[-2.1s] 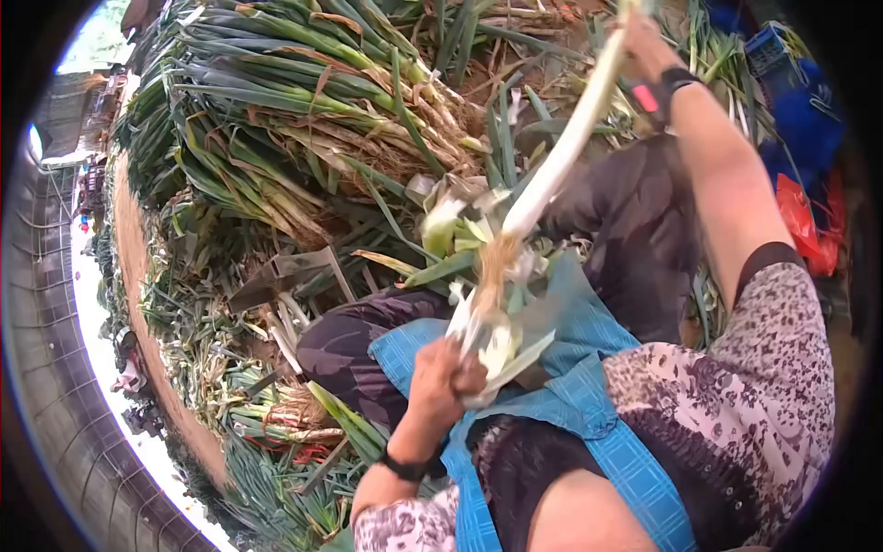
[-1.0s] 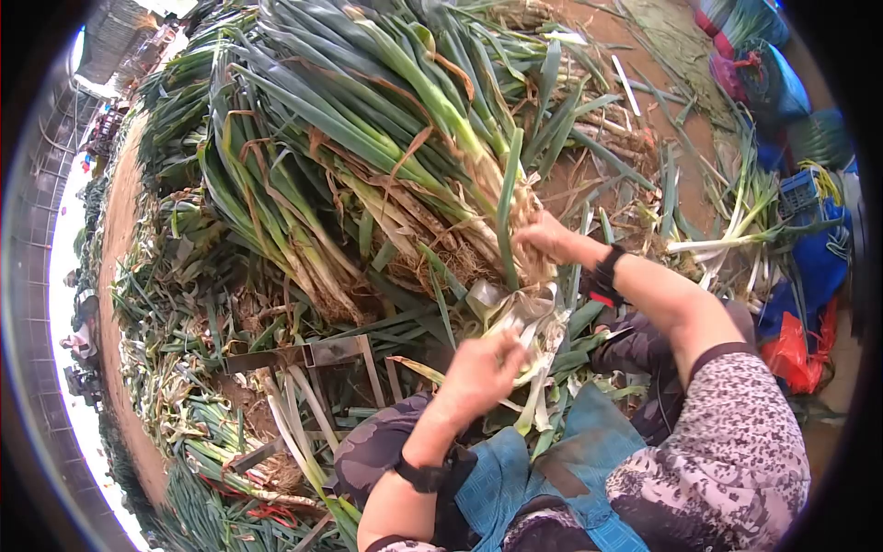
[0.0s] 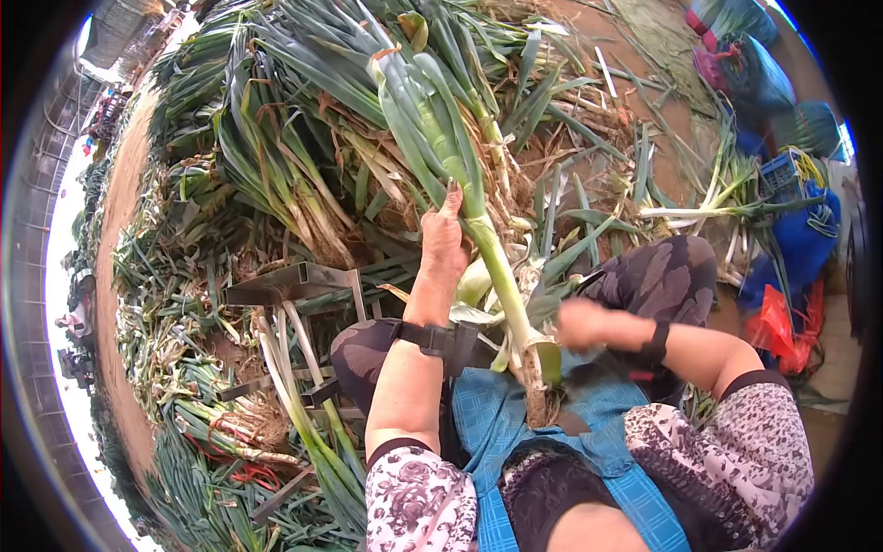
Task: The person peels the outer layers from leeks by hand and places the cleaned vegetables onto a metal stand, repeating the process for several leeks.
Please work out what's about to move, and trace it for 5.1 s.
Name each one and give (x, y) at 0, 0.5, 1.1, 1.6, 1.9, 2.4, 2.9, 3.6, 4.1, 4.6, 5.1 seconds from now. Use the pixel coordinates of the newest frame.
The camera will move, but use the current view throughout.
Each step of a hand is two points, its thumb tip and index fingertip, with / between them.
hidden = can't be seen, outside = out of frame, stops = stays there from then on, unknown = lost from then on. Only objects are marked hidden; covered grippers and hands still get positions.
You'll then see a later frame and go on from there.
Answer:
thick leek with long green leaves: (486, 241) (498, 238) (450, 237) (492, 212) (506, 206) (527, 200) (524, 214) (530, 212) (573, 198) (545, 169) (591, 199)
left hand: (458, 186)/(469, 184) (497, 328)/(496, 345) (450, 171)/(465, 170) (517, 197)/(533, 184) (566, 201)/(557, 208) (533, 233)/(536, 222) (548, 184)/(553, 197) (577, 258)/(568, 271) (533, 364)/(528, 366) (560, 285)/(564, 261) (556, 362)/(555, 350)
right hand: (548, 340)/(553, 331) (514, 159)/(506, 176) (532, 336)/(532, 331) (536, 114)/(522, 132) (569, 111)/(554, 126) (599, 107)/(576, 114) (593, 113)/(560, 116) (592, 103)/(574, 107) (630, 90)/(618, 92) (611, 95)/(623, 79) (645, 99)/(647, 94)

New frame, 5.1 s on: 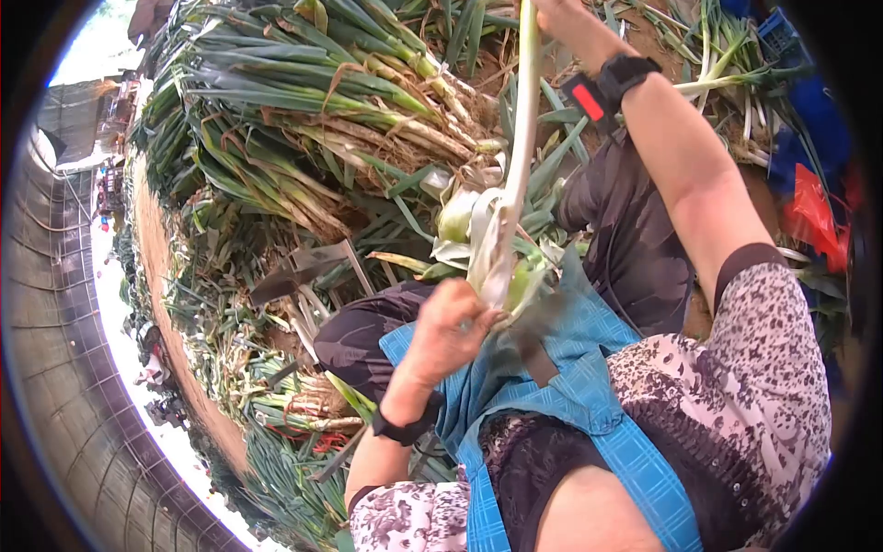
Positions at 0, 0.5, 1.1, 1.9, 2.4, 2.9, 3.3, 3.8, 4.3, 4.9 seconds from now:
thick leek with long green leaves: (526, 103) (543, 120) (520, 62) (477, 119) (294, 384) (345, 381) (345, 381) (345, 381) (345, 381) hidden
thick leek with fanned leaves: hidden hidden (371, 119) (371, 119) (371, 119) (369, 120) (322, 169) (358, 217) (376, 193) (383, 150)
left hand: (485, 301)/(476, 290) (491, 263)/(488, 270) (441, 172)/(409, 148) (370, 263)/(302, 219) (246, 455)/(247, 442) (310, 431)/(318, 424) (308, 184)/(329, 177) (325, 189)/(339, 179) (347, 174)/(362, 159) (392, 211)/(392, 197)
right hand: outside outside outside (361, 52)/(346, 44) (468, 160)/(467, 153) (432, 144)/(435, 132) (406, 205)/(406, 186) (349, 183)/(366, 193) (346, 114)/(366, 133) (324, 74)/(330, 80)

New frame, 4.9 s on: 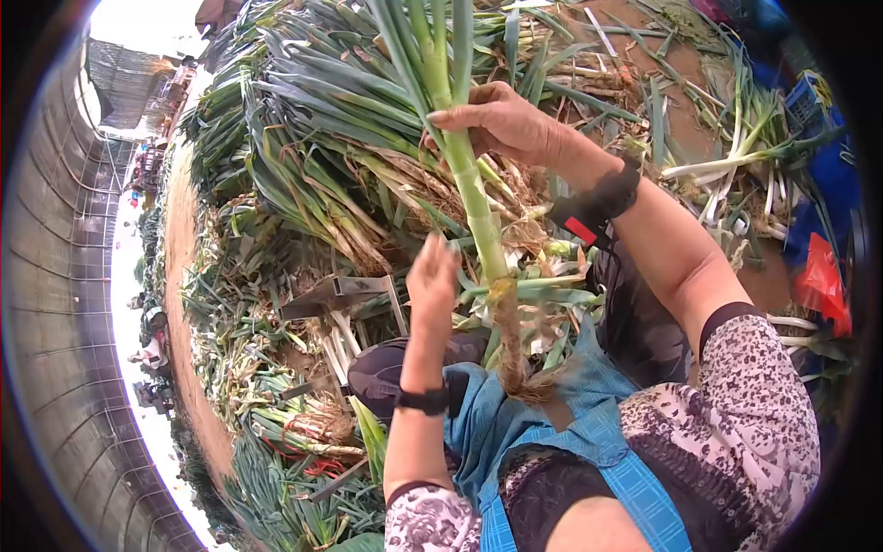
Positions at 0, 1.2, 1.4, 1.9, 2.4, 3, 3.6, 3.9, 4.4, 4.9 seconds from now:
thick leek with fanned leaves: (475, 200) (528, 184) (526, 205) (533, 207) (519, 203) (519, 198) (495, 195) (489, 187) (519, 170) (540, 169)
left hand: (463, 255)/(461, 243) (523, 280)/(521, 271) (506, 211)/(510, 204) (512, 221)/(524, 208) (533, 288)/(529, 306) (514, 247)/(507, 250) (507, 218)/(493, 212) (504, 219)/(498, 213) (533, 227)/(510, 212) (490, 231)/(481, 223)
right hand: (438, 121)/(434, 126) (493, 120)/(490, 118) (491, 131)/(483, 134) (501, 146)/(477, 152) (470, 151)/(450, 142) (461, 156)/(458, 86) (461, 149)/(492, 67) (461, 139)/(494, 56) (489, 113)/(520, 47) (514, 94)/(516, 84)

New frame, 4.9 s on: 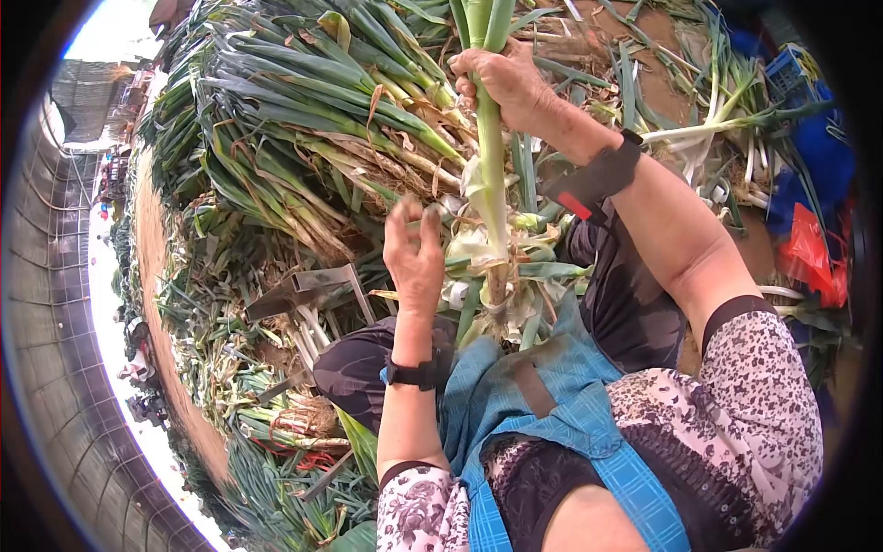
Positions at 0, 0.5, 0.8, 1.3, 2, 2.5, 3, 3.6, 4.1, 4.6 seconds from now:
thick leek with fanned leaves: (490, 145) (497, 153) (507, 144) (526, 132) (563, 119) (527, 114) (558, 120) (579, 156) (584, 147) (565, 168)
left hand: (440, 217)/(429, 208) (447, 186)/(457, 191) (537, 232)/(509, 210) (493, 307)/(484, 299) (505, 337)/(490, 347) (408, 294)/(374, 214) (517, 308)/(523, 311) (518, 299)/(551, 304) (491, 286)/(492, 282) (494, 225)/(506, 229)
right hand: (455, 61)/(458, 50) (456, 65)/(458, 70) (482, 50)/(480, 44) (549, 7)/(545, 9) (597, 28)/(600, 29) (568, 9)/(569, 17) (590, 6)/(582, 13) (562, 3)/(556, 13) outside/(575, 3) (561, 6)/(541, 25)

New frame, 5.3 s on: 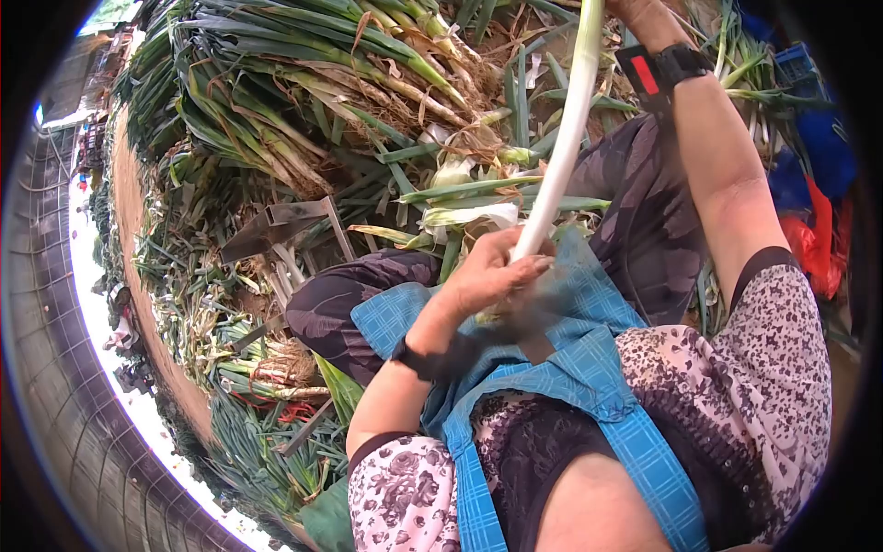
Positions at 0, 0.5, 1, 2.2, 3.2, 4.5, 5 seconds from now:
thick leek with fanned leaves: (579, 90) (566, 84) (441, 93) (328, 350) (328, 350) hidden hidden
slim leek with blue-green leaves: hidden hidden hidden (420, 65) (398, 159) (414, 110) (385, 143)
left hand: (542, 260)/(545, 243) (436, 362)/(452, 377) (344, 178)/(258, 152) (255, 384)/(259, 375) (355, 128)/(366, 123) (431, 134)/(438, 128) (320, 74)/(330, 68)
right hand: outside outside (335, 41)/(328, 12) (443, 95)/(447, 85) (485, 226)/(511, 236) (384, 36)/(373, 36) (348, 80)/(348, 98)

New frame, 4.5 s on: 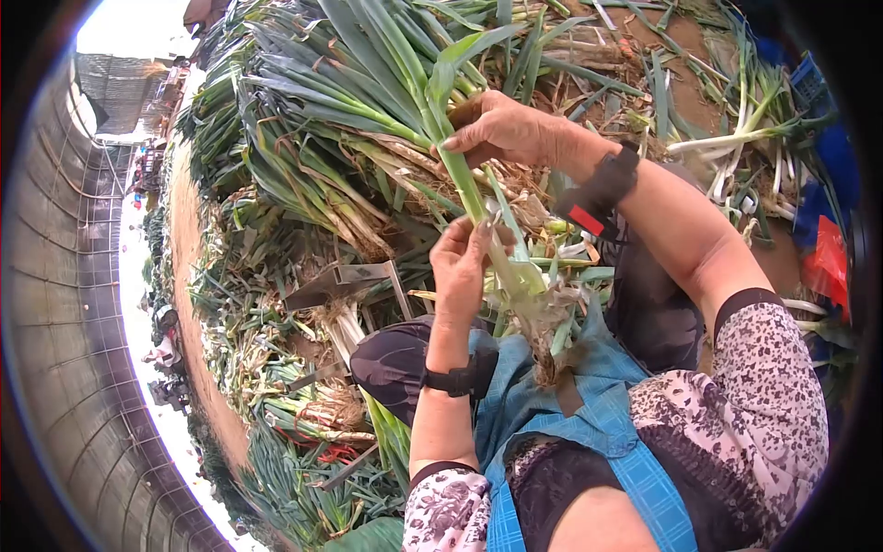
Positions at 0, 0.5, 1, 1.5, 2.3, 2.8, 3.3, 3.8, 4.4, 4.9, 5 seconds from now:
slim leek with blue-green leaves: (472, 204) (445, 232) (424, 235) (460, 212) (491, 180) (504, 160) (559, 160) (582, 153) (629, 180) (741, 109) (741, 109)
left hand: (486, 226)/(491, 218) (394, 168)/(401, 162) (374, 190)/(389, 180) (427, 175)/(438, 161) (457, 194)/(463, 200) (510, 220)/(519, 203) (541, 270)/(550, 284) (523, 261)/(530, 247) (529, 347)/(531, 364) (515, 320)/(488, 312) (509, 311)/(487, 295)
right hand: (446, 140)/(436, 136) (418, 175)/(417, 189) (498, 207)/(503, 206) (420, 145)/(420, 157) (446, 104)/(452, 113) (480, 66)/(475, 77) (562, 31)/(558, 36) (626, 45)/(627, 49) (686, 85)/(690, 89) (633, 35)/(636, 37) (539, 82)/(543, 85)

